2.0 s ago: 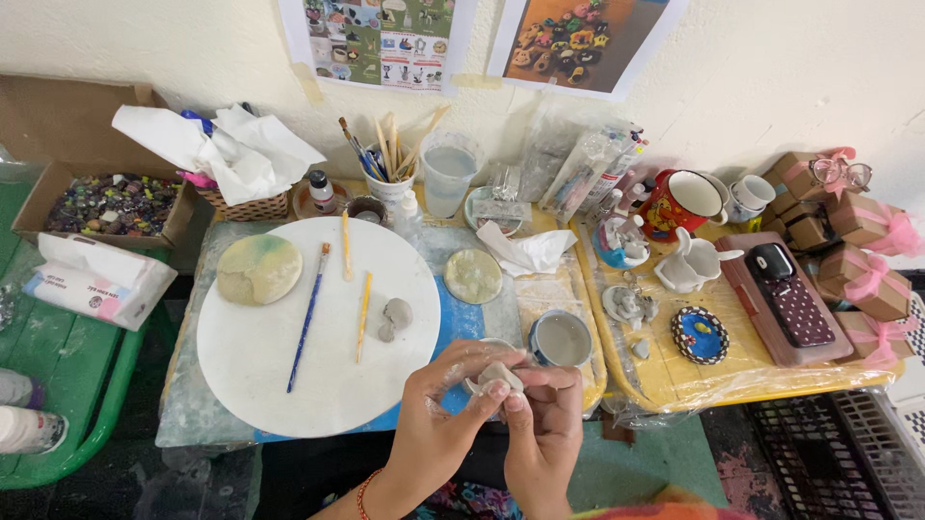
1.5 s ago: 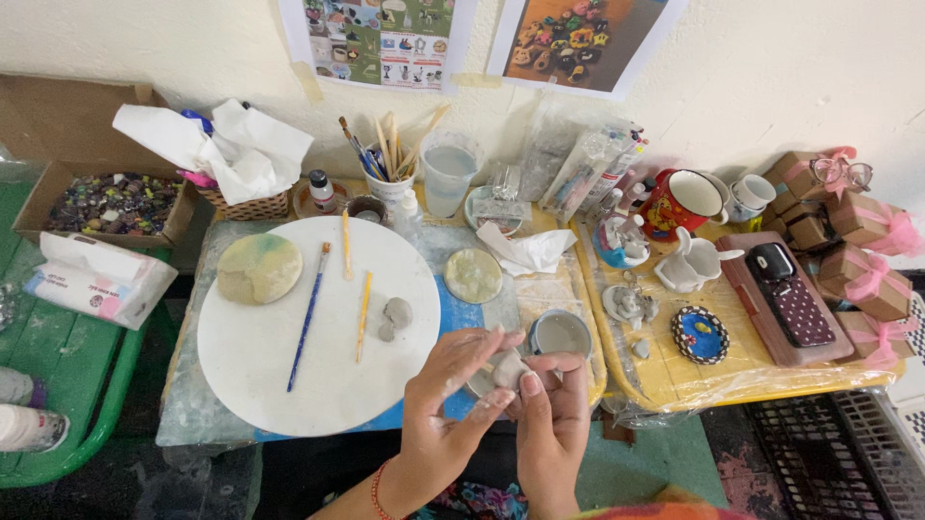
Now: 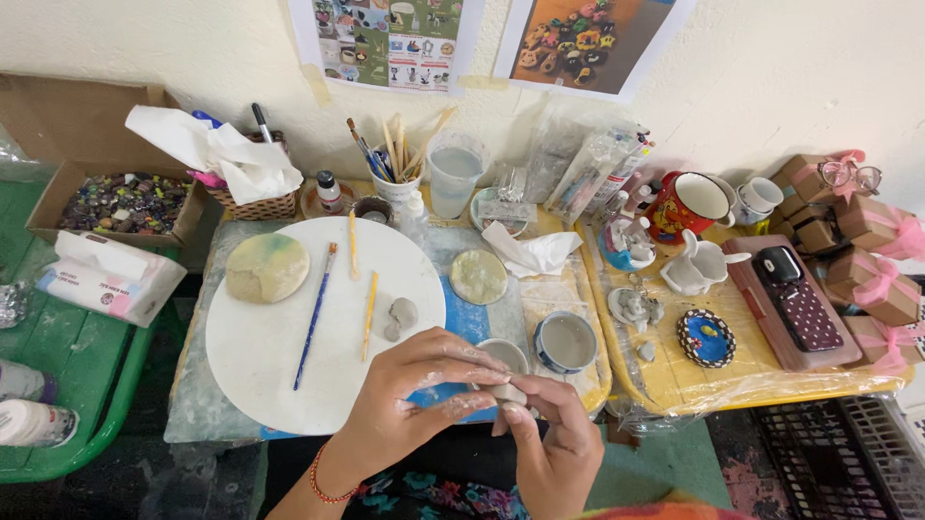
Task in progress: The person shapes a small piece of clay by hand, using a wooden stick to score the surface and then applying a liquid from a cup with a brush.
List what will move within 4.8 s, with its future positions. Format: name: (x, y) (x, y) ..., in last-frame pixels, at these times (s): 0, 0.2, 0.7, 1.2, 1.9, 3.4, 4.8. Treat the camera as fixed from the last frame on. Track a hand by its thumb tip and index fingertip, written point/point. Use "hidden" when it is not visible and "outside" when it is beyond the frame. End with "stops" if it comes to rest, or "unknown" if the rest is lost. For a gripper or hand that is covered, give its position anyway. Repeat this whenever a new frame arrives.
small gray clay piece: (504, 393) (510, 400) (507, 423) (509, 426) (506, 404) (501, 378) (508, 398)
left hand: (491, 403)/(501, 374) (490, 413)/(499, 383) (506, 444)/(503, 407) (501, 441)/(504, 409) (508, 416)/(506, 390) (488, 375)/(509, 359) (506, 416)/(516, 393)
right hand: (509, 404)/(520, 382) (509, 411)/(530, 390) (510, 424)/(546, 400) (515, 436)/(541, 413) (542, 413)/(549, 388) (559, 383)/(527, 355) (527, 417)/(514, 383)

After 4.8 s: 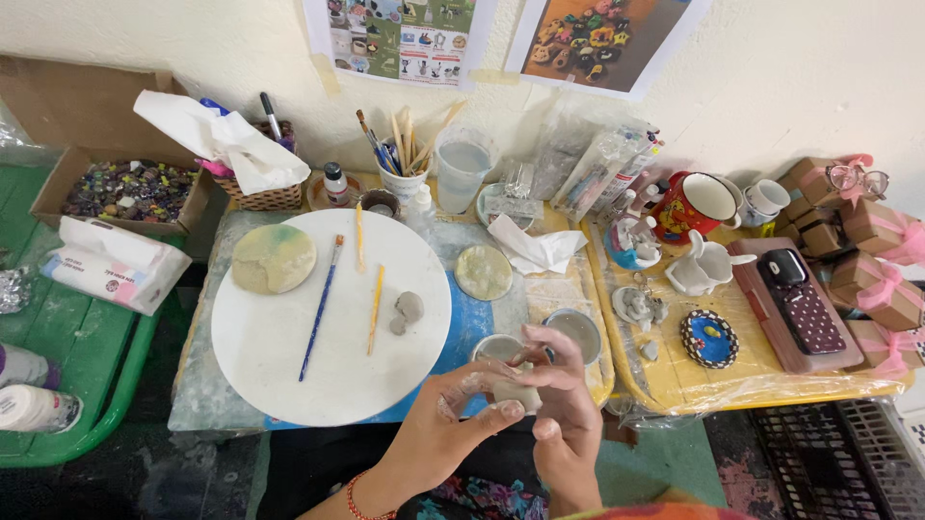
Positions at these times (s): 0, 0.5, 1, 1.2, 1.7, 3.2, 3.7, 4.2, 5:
small gray clay piece: (516, 396) (517, 395) (503, 408) (511, 420) (524, 411) (535, 422) (545, 396) (549, 403) (541, 403)
left hand: (514, 413)/(523, 391) (523, 411)/(526, 403) (519, 432)/(519, 419) (523, 447)/(519, 427) (524, 426)/(535, 411) (534, 423)/(544, 421) (535, 412)/(542, 407) (536, 413)/(542, 398) (526, 410)/(541, 395)
right hand: (536, 415)/(522, 381) (526, 418)/(527, 395) (508, 432)/(521, 405) (515, 438)/(524, 411) (524, 428)/(533, 391) (518, 446)/(528, 409) (560, 409)/(530, 385) (547, 414)/(529, 397) (539, 426)/(528, 399)

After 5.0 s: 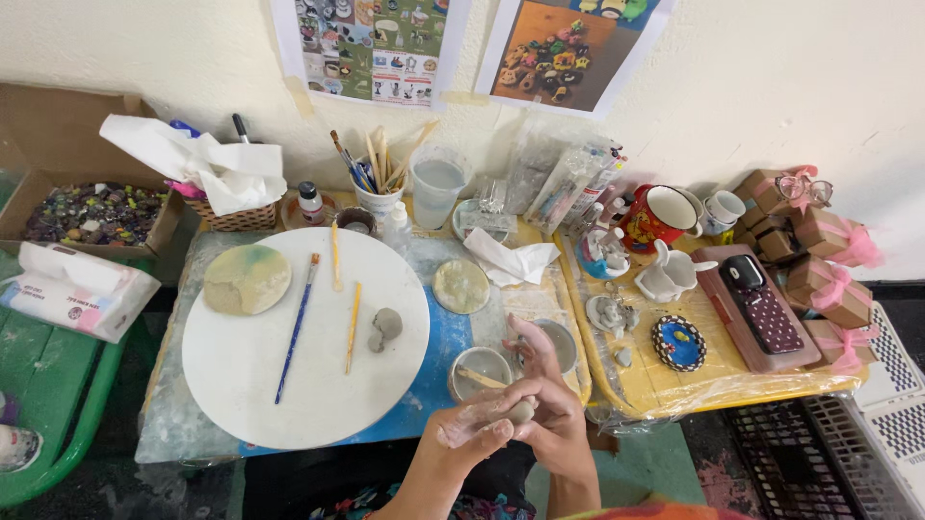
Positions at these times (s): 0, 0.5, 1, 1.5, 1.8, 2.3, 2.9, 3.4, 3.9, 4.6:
small gray clay piece: (517, 413) (516, 402) (500, 396) (490, 390) (496, 395) (484, 412) (487, 389) (478, 380) (476, 378) (454, 373)
left hand: (503, 422)/(518, 406) (503, 424)/(514, 394) (493, 412)/(511, 396) (483, 398)/(502, 393) (488, 401)/(506, 394) (490, 416)/(500, 400) (471, 393)/(487, 389) (466, 391)/(476, 369) (478, 388)/(482, 371) (459, 378)/(468, 360)
right hand: (515, 436)/(504, 411) (525, 419)/(501, 402) (513, 395)/(484, 391) (505, 392)/(481, 377) (498, 409)/(485, 385) (490, 430)/(486, 398) (490, 405)/(484, 366) (502, 378)/(498, 359) (497, 379)/(501, 363) (519, 345)/(512, 340)

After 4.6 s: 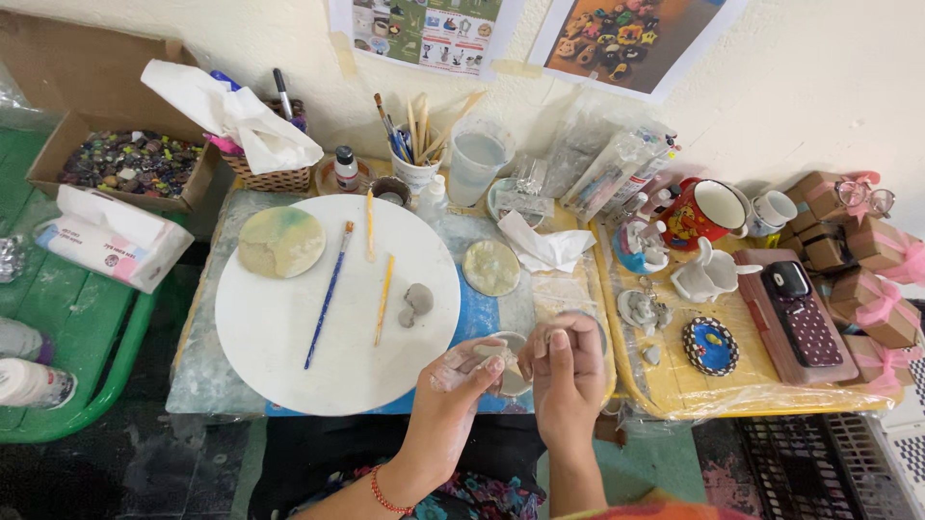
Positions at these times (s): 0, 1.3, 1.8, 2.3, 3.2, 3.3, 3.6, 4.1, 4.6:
small gray clay piece: (490, 355) (487, 398) (493, 404) (468, 379) (512, 398) (513, 402) (513, 398) (528, 410) (528, 417)
left hand: (496, 361)/(504, 344) (482, 406)/(512, 404) (495, 415)/(513, 403) (476, 380)/(488, 372) (521, 407)/(534, 397) (526, 410)/(537, 399) (526, 405)/(538, 397) (528, 417)/(551, 412) (532, 428)/(546, 424)
right hand: (560, 335)/(553, 329) (493, 420)/(496, 392) (524, 397)/(506, 381) (618, 352)/(597, 342) (563, 461)/(536, 394) (551, 452)/(529, 391) (564, 452)/(531, 384) (561, 425)/(552, 410) (559, 424)/(556, 413)

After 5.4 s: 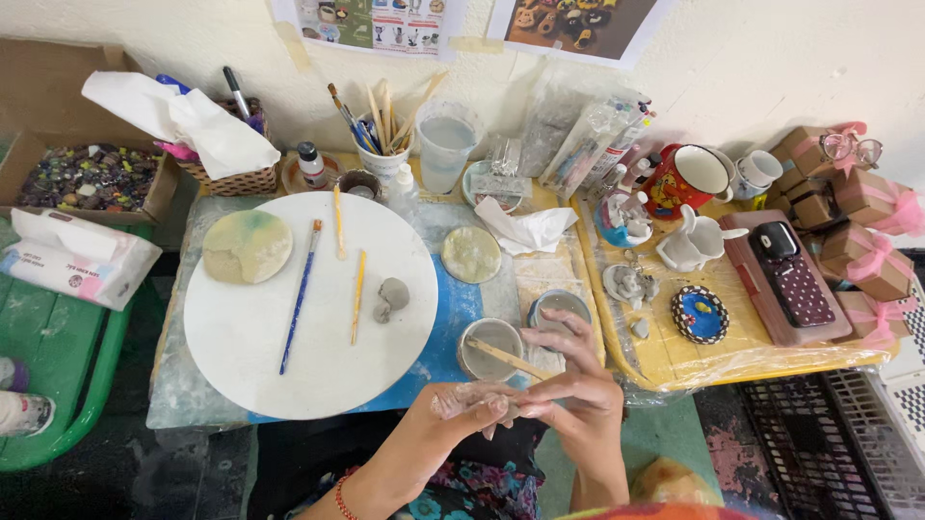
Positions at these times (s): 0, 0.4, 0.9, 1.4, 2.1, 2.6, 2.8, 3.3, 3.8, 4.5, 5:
small gray clay piece: (502, 403) (503, 393) (497, 384) (512, 389) (498, 392) (496, 398) (489, 419) (488, 423) (480, 415) (470, 405) (462, 397)
left hand: (499, 402)/(527, 408) (497, 390)/(525, 375) (481, 380)/(514, 368) (494, 390)/(518, 373) (480, 398)/(487, 354) (495, 428)/(502, 373) (482, 445)/(494, 396) (480, 446)/(486, 398) (478, 434)/(476, 389) (469, 416)/(467, 378) (467, 403)/(456, 371)
right hand: (515, 415)/(522, 391) (515, 387)/(521, 373) (494, 442)/(494, 374) (534, 405)/(517, 402) (503, 389)/(496, 386) (517, 384)/(485, 363) (508, 414)/(474, 397) (493, 442)/(467, 393) (488, 451)/(460, 388) (466, 416)/(450, 378) (455, 406)/(443, 371)

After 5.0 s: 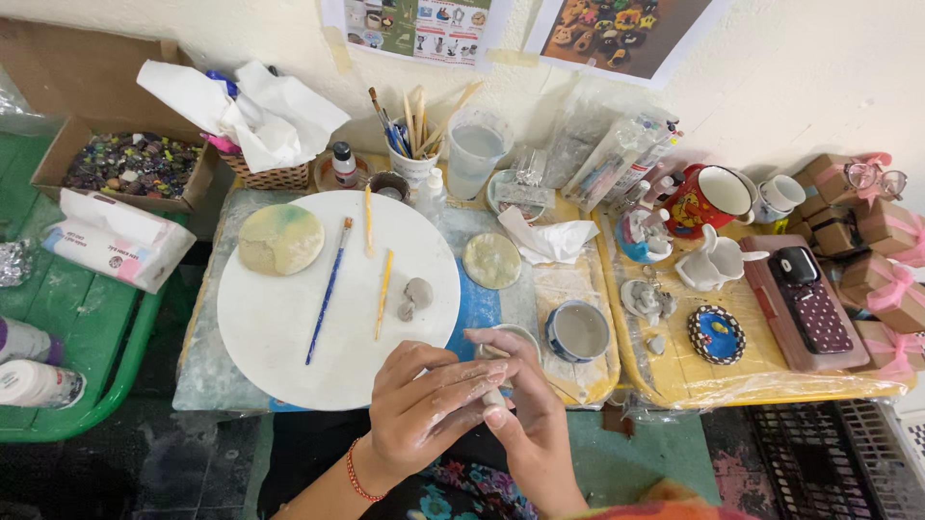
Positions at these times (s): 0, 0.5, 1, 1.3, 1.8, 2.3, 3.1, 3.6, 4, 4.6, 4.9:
small gray clay piece: (493, 397) (490, 392) (486, 392) (493, 383) (496, 404) (498, 399) (520, 402) (498, 379) (504, 389) (509, 388) (502, 383)
left hand: (497, 403)/(491, 371) (497, 408)/(486, 372) (501, 414)/(488, 392) (493, 392)/(499, 378) (503, 406)/(503, 390) (495, 398)/(506, 385) (512, 398)/(519, 400) (495, 392)/(504, 365) (491, 379)/(508, 379) (494, 393)/(511, 365) (471, 371)/(509, 363)
right hand: (486, 406)/(472, 371) (500, 444)/(502, 387) (516, 428)/(499, 378) (521, 416)/(501, 360) (504, 429)/(494, 379) (488, 417)/(509, 371) (516, 418)/(533, 391) (581, 354)/(557, 337) (591, 350)/(579, 339) (582, 366)/(584, 366) (494, 436)/(494, 388)

